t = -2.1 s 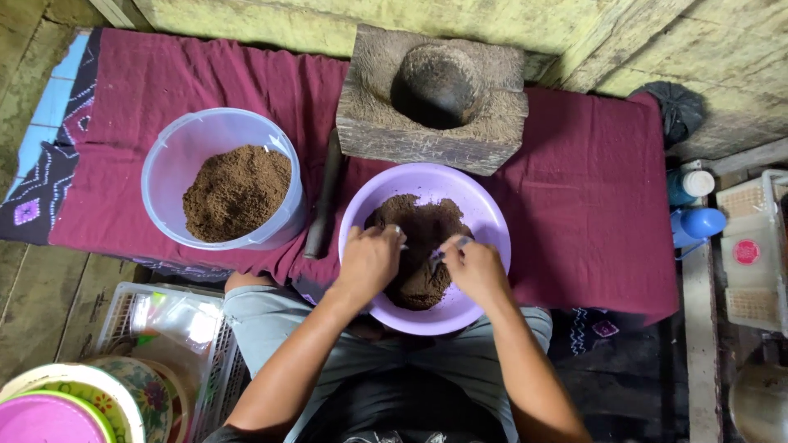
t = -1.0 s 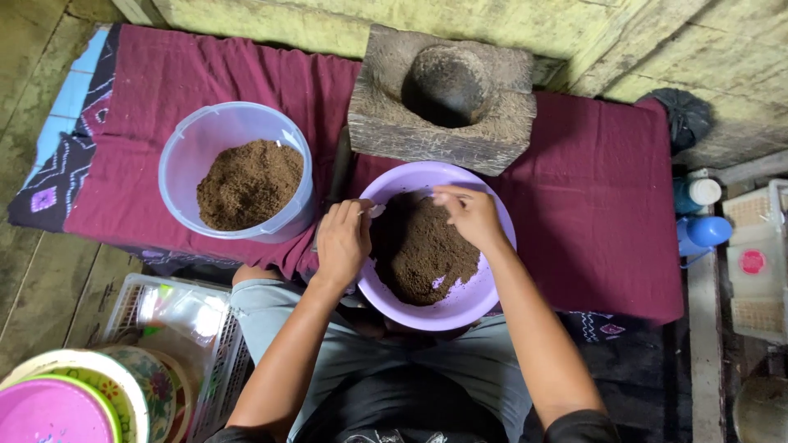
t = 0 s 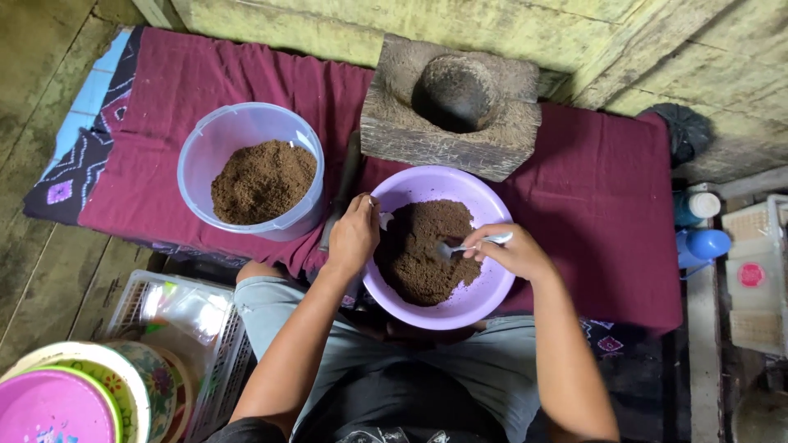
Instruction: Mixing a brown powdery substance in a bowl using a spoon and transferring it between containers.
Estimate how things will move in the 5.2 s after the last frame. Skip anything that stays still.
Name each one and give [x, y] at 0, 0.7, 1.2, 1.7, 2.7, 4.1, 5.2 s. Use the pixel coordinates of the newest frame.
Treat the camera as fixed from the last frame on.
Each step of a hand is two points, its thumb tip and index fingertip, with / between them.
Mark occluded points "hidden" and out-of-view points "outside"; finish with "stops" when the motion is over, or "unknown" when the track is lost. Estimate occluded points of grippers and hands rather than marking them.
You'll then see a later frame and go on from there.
metal tablespoon: [468, 246] [439, 241] [417, 254] [477, 229] [471, 242] [473, 214] [470, 274]
small white plastic spoon: [380, 215] [381, 217] [380, 214] [379, 216] [378, 214] [383, 213] [417, 271]
left hand: [375, 207]/[373, 207] [377, 208]/[374, 208] [377, 206]/[374, 206] [377, 206]/[374, 206] [377, 208]/[375, 210] [381, 207]/[377, 211] [416, 272]/[419, 275]
right hand: [476, 247]/[464, 246] [451, 242]/[443, 235] [430, 247]/[420, 244] [480, 229]/[470, 223] [478, 239]/[475, 239] [476, 223]/[470, 212] [488, 274]/[473, 268]

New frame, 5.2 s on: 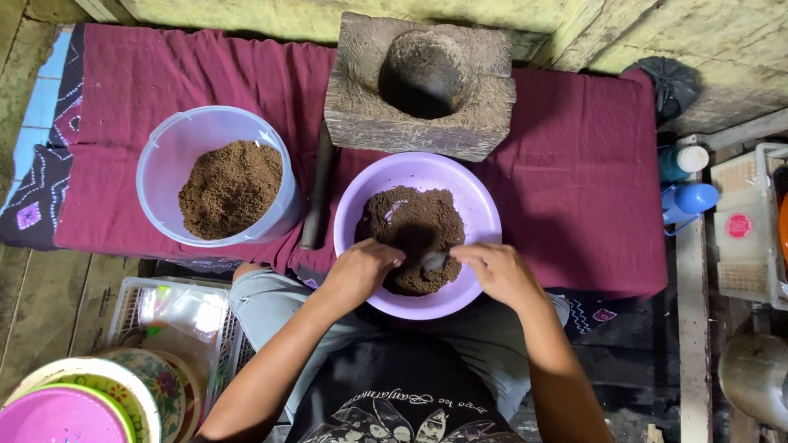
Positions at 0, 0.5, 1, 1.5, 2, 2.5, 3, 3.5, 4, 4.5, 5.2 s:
metal tablespoon: [451, 257] [464, 219] [431, 256] [463, 245] [416, 233] [458, 196] [441, 247] [422, 262] [431, 185] [394, 214] [430, 223]
small white plastic spoon: [395, 260] [433, 216] [378, 256] [375, 245] [362, 200] [385, 181] [369, 226] [360, 207] [354, 190] [347, 187] [359, 190]
left hand: [394, 261]/[397, 264] [422, 220]/[436, 228] [369, 253]/[378, 260] [377, 251]/[370, 254] [366, 208]/[355, 213] [389, 186]/[384, 188] [372, 224]/[369, 224] [357, 205]/[354, 209] [340, 192]/[351, 189] [330, 191]/[341, 186] [345, 190]/[352, 190]
right hand: [469, 256]/[453, 252] [470, 230]/[464, 229] [440, 257]/[429, 258] [462, 238]/[472, 252] [413, 221]/[414, 231] [460, 183]/[452, 178] [455, 244]/[445, 242] [437, 252]/[426, 256] [448, 191]/[436, 183] [408, 204]/[395, 209] [444, 213]/[433, 214]

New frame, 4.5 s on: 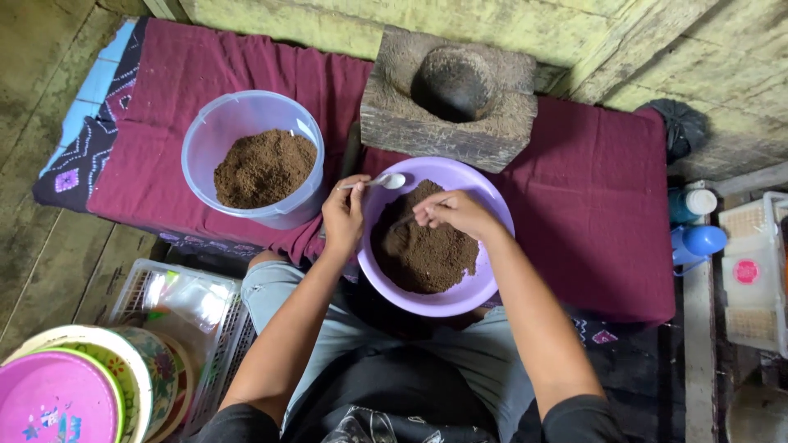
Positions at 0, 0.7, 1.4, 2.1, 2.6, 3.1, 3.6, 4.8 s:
metal tablespoon: [415, 217] [448, 228] [432, 203] [493, 246] [465, 231] [469, 225] [455, 254] [474, 192]
left hand: [360, 184]/[371, 182] [374, 185]/[379, 186] stops
right hand: [429, 208]/[416, 211] [462, 219]/[452, 220] [442, 211]/[429, 201] [505, 241]/[499, 245] [476, 226]/[469, 228] [483, 221]/[472, 223] [462, 245]/[458, 252] [490, 195]/[480, 193]

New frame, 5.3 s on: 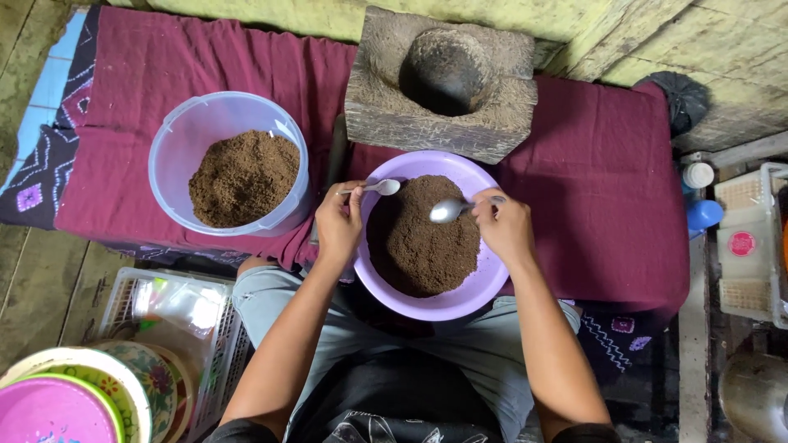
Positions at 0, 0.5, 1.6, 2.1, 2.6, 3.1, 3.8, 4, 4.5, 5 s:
metal tablespoon: [465, 207] [484, 245] [432, 191] [418, 231] [437, 203] [424, 197] [454, 250] [444, 259] [451, 260] [438, 239]
small white plastic spoon: [372, 188] [371, 189] [364, 197] [365, 193] [366, 194] [367, 195] [389, 219] [391, 218] [410, 246] [368, 193]
left hand: [359, 187]/[366, 189] [362, 190]/[365, 190] [358, 196]/[363, 197] [359, 192]/[364, 192] [361, 192]/[365, 195] [364, 193]/[368, 194] [392, 224]/[393, 223] [393, 221]/[395, 218] [412, 241]/[410, 245] [356, 191]/[363, 194]
right hand: [485, 203]/[473, 206] [484, 254]/[486, 260] [450, 180]/[441, 184] [430, 211]/[425, 218] [453, 190]/[445, 197] [437, 195]/[424, 191] [464, 251]/[457, 250] [458, 254]/[448, 258] [462, 260]/[451, 259] [454, 231]/[444, 232]

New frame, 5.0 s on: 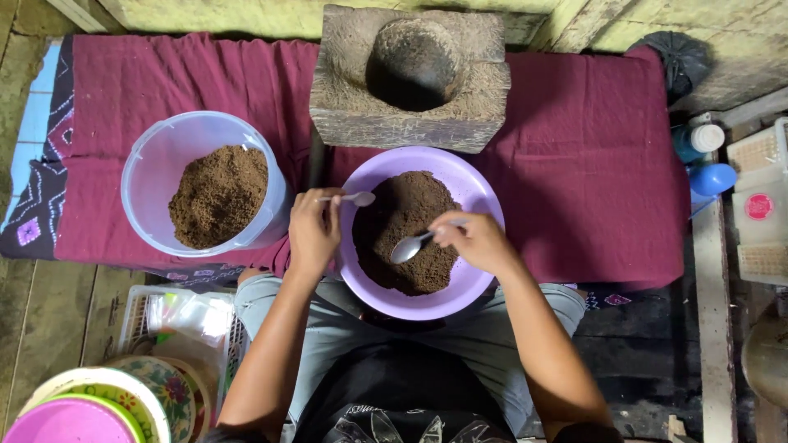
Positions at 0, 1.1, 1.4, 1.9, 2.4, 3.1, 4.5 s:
metal tablespoon: [426, 237] [429, 260] [466, 247] [455, 233] [425, 210] [404, 198] [394, 231]
left hand: [336, 197]/[344, 199] [331, 196]/[340, 200] [334, 197]/[341, 201] [334, 197]/[341, 200] [334, 197]/[339, 200] [327, 197]/[335, 194] [323, 210]/[332, 201]
right hand: [442, 227]/[432, 230] [438, 241]/[431, 247] [478, 233]/[472, 238] [458, 216]/[455, 224] [439, 193]/[433, 199] [422, 183]/[413, 186] [426, 229]/[406, 226]

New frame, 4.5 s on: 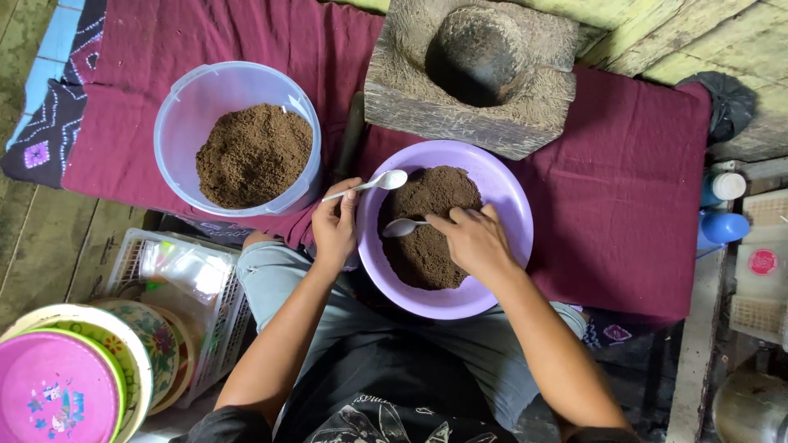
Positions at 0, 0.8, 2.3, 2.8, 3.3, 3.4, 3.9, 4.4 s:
metal tablespoon: [419, 224] [425, 203] [450, 186] [497, 249] [495, 242] [493, 232] [466, 245] [505, 192]
small white plastic spoon: [368, 186] [370, 185] [370, 188] [367, 188] [380, 181] [384, 178] [391, 184] [448, 199]
left hand: [353, 191]/[362, 183] [355, 192]/[363, 185] [354, 190]/[365, 188] [351, 187]/[363, 188] [366, 179]/[374, 180] [375, 176]/[381, 176] [386, 182]/[387, 183] [446, 214]/[452, 211]
right hand: [452, 227]/[432, 220] [458, 210]/[438, 195] [466, 197]/[460, 183] [508, 275]/[495, 256] [517, 265]/[512, 254] [517, 248]/[516, 240] [479, 225]/[473, 229] [516, 166]/[518, 168]

